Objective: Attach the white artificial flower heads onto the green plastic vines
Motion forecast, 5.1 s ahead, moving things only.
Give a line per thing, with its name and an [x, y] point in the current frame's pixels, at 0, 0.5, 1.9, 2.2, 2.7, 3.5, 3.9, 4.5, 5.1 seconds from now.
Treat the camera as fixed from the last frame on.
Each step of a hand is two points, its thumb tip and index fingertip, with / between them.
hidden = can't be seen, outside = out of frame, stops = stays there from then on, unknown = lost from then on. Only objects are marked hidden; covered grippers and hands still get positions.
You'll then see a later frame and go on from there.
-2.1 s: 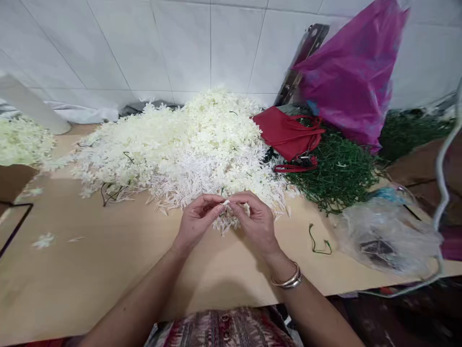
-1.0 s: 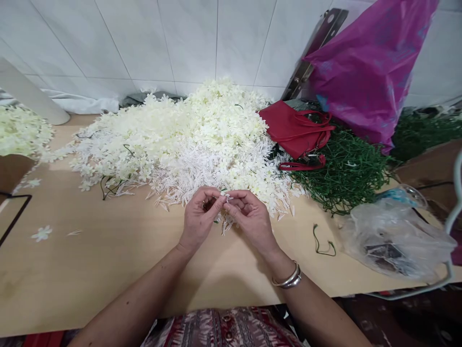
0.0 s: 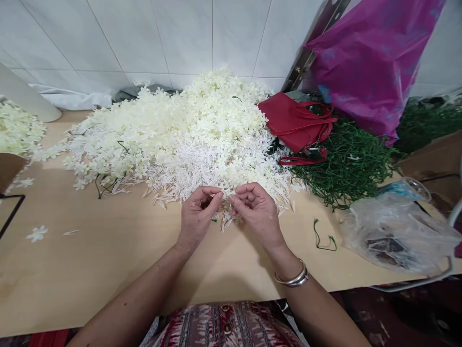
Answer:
green plastic vine stem: [218, 203] [227, 195] [219, 211] [215, 220] [216, 220] [212, 226] stops
white artificial flower head: [228, 196] [232, 195] [236, 203] [236, 205] [234, 204] [233, 198] stops
left hand: [222, 194]/[221, 194] [227, 198]/[228, 196] [230, 202]/[231, 202] [231, 204]/[231, 204] [229, 202]/[230, 205] [229, 202]/[230, 199] [228, 200]/[228, 201] [226, 195]/[228, 193] [229, 197]/[228, 197]
right hand: [228, 197]/[238, 195] [231, 195]/[233, 188] [235, 200]/[236, 201] [235, 200]/[238, 202] [231, 199]/[234, 197] [234, 197]/[238, 197] [230, 197]/[233, 201] [238, 193]/[235, 183] [231, 195]/[233, 196]

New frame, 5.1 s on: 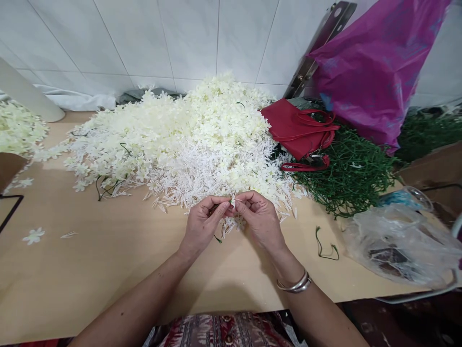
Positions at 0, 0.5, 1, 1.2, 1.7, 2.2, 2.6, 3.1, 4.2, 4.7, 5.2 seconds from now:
green plastic vine stem: [216, 232] [220, 227] [208, 202] [209, 195] [210, 200] [207, 204] [210, 206] [214, 210] [215, 203] [218, 203] [219, 206]
white artificial flower head: hidden hidden hidden [229, 195] [224, 199] [232, 200] [230, 198] [231, 201] [235, 201] [232, 199] [237, 199]
left hand: [232, 202]/[230, 202] [227, 198]/[229, 194] [209, 194]/[217, 189] [223, 201]/[224, 186] [218, 200]/[221, 199] [214, 194]/[209, 193] [218, 197]/[215, 196] [227, 203]/[224, 202] [228, 204]/[232, 203] [227, 203]/[228, 201] [228, 204]/[232, 199]
right hand: [234, 201]/[236, 202] [240, 196]/[243, 193] [259, 187]/[252, 178] [243, 198]/[234, 195] [238, 202]/[241, 202] [235, 203]/[236, 205] [232, 204]/[232, 196] [232, 204]/[233, 206] [229, 207]/[237, 212] [235, 203]/[231, 207] [238, 201]/[239, 200]

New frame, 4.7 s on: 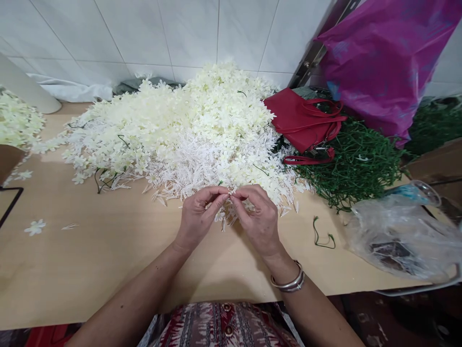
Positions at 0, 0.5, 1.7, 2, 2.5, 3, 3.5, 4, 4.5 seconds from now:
green plastic vine stem: [217, 196] [219, 199] [223, 193] [220, 192] [226, 199] [220, 213] [219, 213] [216, 207] [151, 205]
white artificial flower head: hidden hidden hidden hidden [224, 223] [229, 228] [229, 227] [229, 233] [183, 235]
white artificial flower head: [232, 192] [237, 192] [242, 197] [238, 197] [235, 198] [232, 195] [228, 195] [222, 186] [122, 225]
left hand: [227, 196]/[228, 194] [228, 197]/[232, 192] [217, 194]/[227, 186] [218, 188]/[221, 190] [230, 196]/[227, 198] [225, 193]/[227, 196] [226, 193]/[226, 196] [213, 184]/[214, 184] [139, 164]/[149, 149]
right hand: [235, 196]/[231, 200] [238, 194]/[239, 193] [239, 198]/[244, 196] [238, 197]/[239, 196] [235, 195]/[235, 196] [229, 194]/[231, 197] [228, 194]/[230, 195] [250, 185]/[242, 176] [248, 185]/[242, 181]

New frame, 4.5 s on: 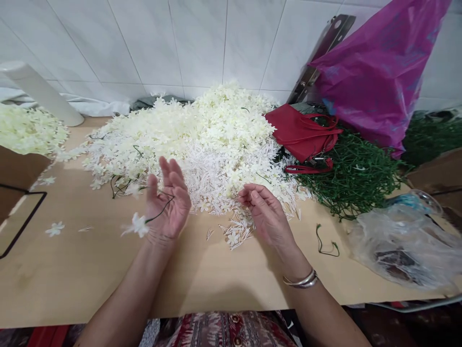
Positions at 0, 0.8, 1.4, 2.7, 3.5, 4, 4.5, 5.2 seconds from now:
green plastic vine stem: [162, 209] [92, 275] stops
white artificial flower head: [190, 237] [102, 237] stops
white artificial flower head: [137, 226] [57, 265] stops
white artificial flower head: hidden [230, 233] [251, 194] hidden [234, 200] [238, 205] [228, 193] [237, 195]
left hand: [155, 171]/[164, 157] [216, 191]/[219, 190] [225, 196]/[231, 192] [213, 189]/[212, 187] [224, 194]/[227, 188] [233, 205]/[240, 203] [227, 196]/[227, 196] [230, 202]/[233, 199]
right hand: [252, 192]/[247, 187] [233, 233]/[227, 231] [240, 193]/[240, 194] [223, 212]/[220, 215] [232, 202]/[240, 216] [238, 212]/[246, 223] [231, 200]/[231, 201] [236, 199]/[239, 191]

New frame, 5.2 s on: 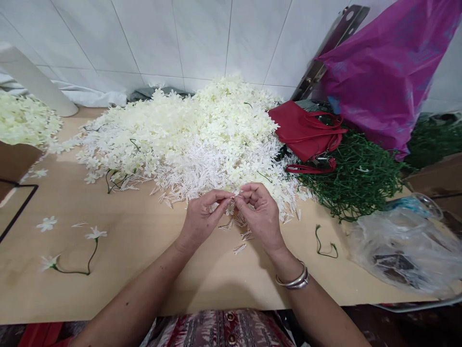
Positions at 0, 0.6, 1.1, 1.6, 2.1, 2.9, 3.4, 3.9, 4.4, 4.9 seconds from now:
white artificial flower head: [238, 194] [262, 184] [266, 183] [269, 181] [259, 184] [263, 182] [270, 178] [276, 179] [265, 182] [250, 191]
left hand: [230, 201]/[233, 198] [227, 199]/[233, 199] [230, 208]/[231, 210] [226, 199]/[228, 201] [231, 177]/[240, 169] [245, 169]/[245, 170] [241, 175]/[241, 176] [261, 165]/[260, 157] [220, 161]/[225, 156] [267, 165]/[276, 152]
right hand: [236, 198]/[239, 190] [256, 185]/[263, 187] [261, 182]/[268, 185] [264, 182]/[270, 185] [260, 184]/[260, 186] [265, 183]/[264, 184] [270, 180]/[271, 183] [272, 179]/[273, 180] [264, 182]/[267, 183] [249, 193]/[253, 197]

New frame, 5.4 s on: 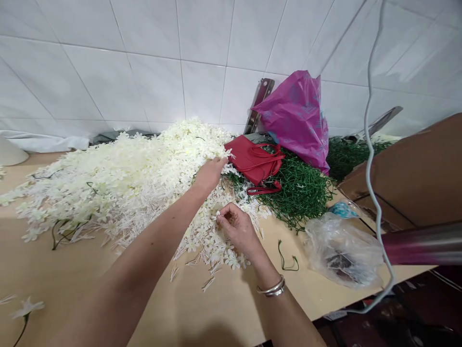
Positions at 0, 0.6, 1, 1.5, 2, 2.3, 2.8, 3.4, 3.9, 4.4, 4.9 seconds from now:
white artificial flower head: [218, 213] [233, 202] [235, 202] [226, 207] [214, 218] [203, 225] [195, 229] [185, 227] stops
bunch of green plastic vines: [231, 172] [198, 220] [182, 237] stops
red pouch with straps: [253, 159] [253, 159] [253, 159] [253, 159] [253, 159] [253, 159] [253, 159] [249, 159] [248, 161] [259, 146] [273, 142]
left hand: [213, 172]/[226, 165] [180, 220]/[199, 213] [177, 226]/[176, 213] [157, 224]/[163, 217] [161, 222]/[165, 220] [181, 228]/[183, 224] [193, 236]/[196, 230] [182, 224]/[181, 224] stops
right hand: [219, 216]/[221, 220] [232, 205]/[235, 207] [234, 204]/[237, 206] [227, 207]/[229, 210] [212, 217]/[217, 218] [201, 227]/[206, 226] [194, 233]/[197, 231] [263, 168]/[271, 159] [243, 168]/[268, 148] [273, 134]/[276, 129] [296, 109]/[299, 108]

